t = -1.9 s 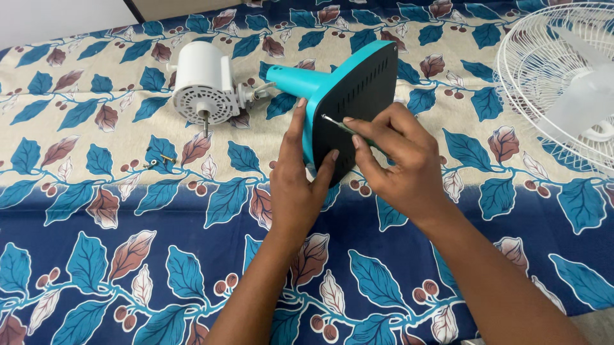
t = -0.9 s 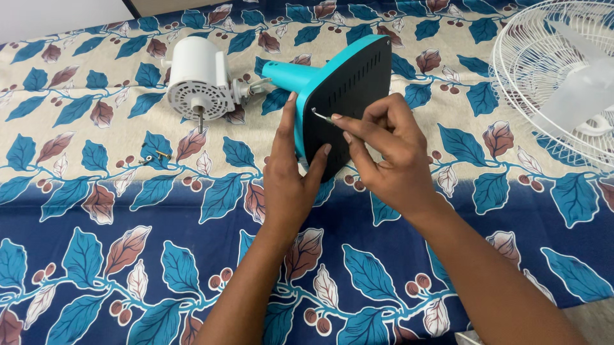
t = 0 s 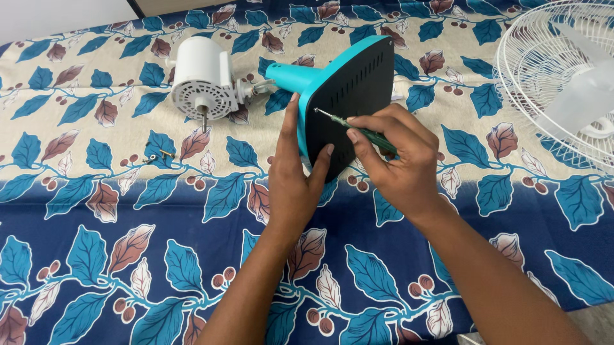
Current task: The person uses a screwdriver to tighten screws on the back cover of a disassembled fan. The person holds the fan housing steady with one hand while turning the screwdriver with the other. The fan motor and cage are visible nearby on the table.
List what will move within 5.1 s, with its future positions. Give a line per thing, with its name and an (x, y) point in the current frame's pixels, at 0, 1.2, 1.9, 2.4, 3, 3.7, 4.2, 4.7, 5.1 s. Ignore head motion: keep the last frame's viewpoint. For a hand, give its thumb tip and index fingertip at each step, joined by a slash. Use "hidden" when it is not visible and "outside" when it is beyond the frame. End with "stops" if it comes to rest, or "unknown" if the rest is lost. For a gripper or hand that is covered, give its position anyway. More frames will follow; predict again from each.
right hand: (351, 134)/(353, 121) (350, 135)/(349, 119) (350, 134)/(349, 115) (354, 132)/(352, 115) (353, 131)/(349, 116) (354, 134)/(351, 115) (353, 133)/(352, 116) (354, 133)/(355, 119) (356, 126)/(362, 110)

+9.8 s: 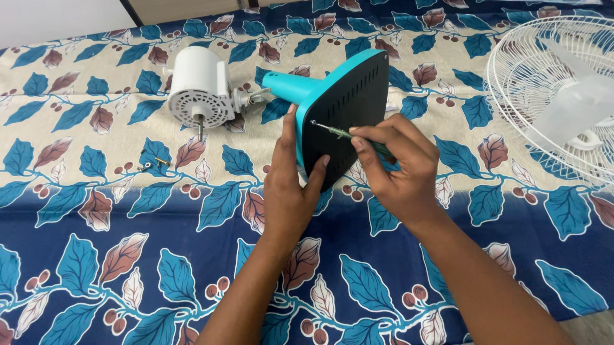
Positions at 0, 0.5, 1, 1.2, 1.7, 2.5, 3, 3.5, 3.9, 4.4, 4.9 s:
left hand: (326, 158)/(289, 108) (326, 159)/(287, 109) (325, 158)/(286, 108) (326, 158)/(288, 108) (328, 159)/(288, 109) (326, 159)/(303, 125) (325, 159)/(302, 123) (325, 159)/(297, 121) (326, 160)/(297, 122) (326, 160)/(301, 120) (325, 159)/(304, 121)
right hand: (354, 141)/(356, 131) (348, 145)/(351, 132) (350, 144)/(350, 130) (353, 143)/(350, 131) (353, 143)/(350, 133) (349, 145)/(347, 133) (344, 149)/(341, 129) (349, 143)/(348, 133) (345, 147)/(345, 131) (347, 147)/(349, 132) (347, 146)/(351, 137)

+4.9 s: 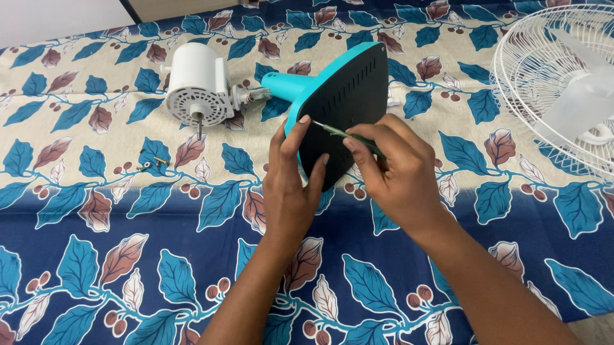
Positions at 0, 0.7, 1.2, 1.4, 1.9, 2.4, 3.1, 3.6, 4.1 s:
right hand: (347, 143)/(351, 133) (350, 149)/(341, 132) (346, 156)/(346, 139) (357, 142)/(361, 134) (358, 143)/(362, 133) (354, 145)/(358, 133) stops

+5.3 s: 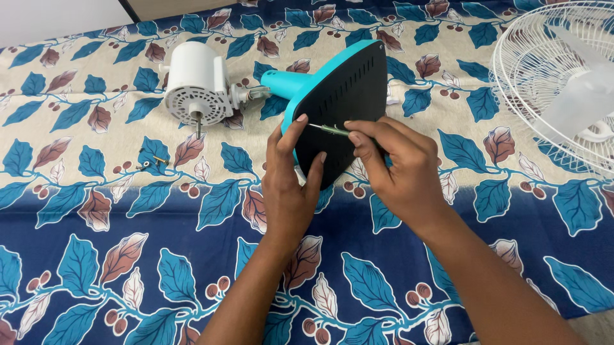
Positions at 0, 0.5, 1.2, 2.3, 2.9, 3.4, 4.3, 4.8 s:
right hand: (350, 138)/(347, 124) (354, 141)/(353, 129) (348, 142)/(348, 127) (348, 140)/(347, 124) (350, 137)/(345, 126) (350, 138)/(346, 123) (343, 143)/(342, 128) (358, 133)/(360, 114)

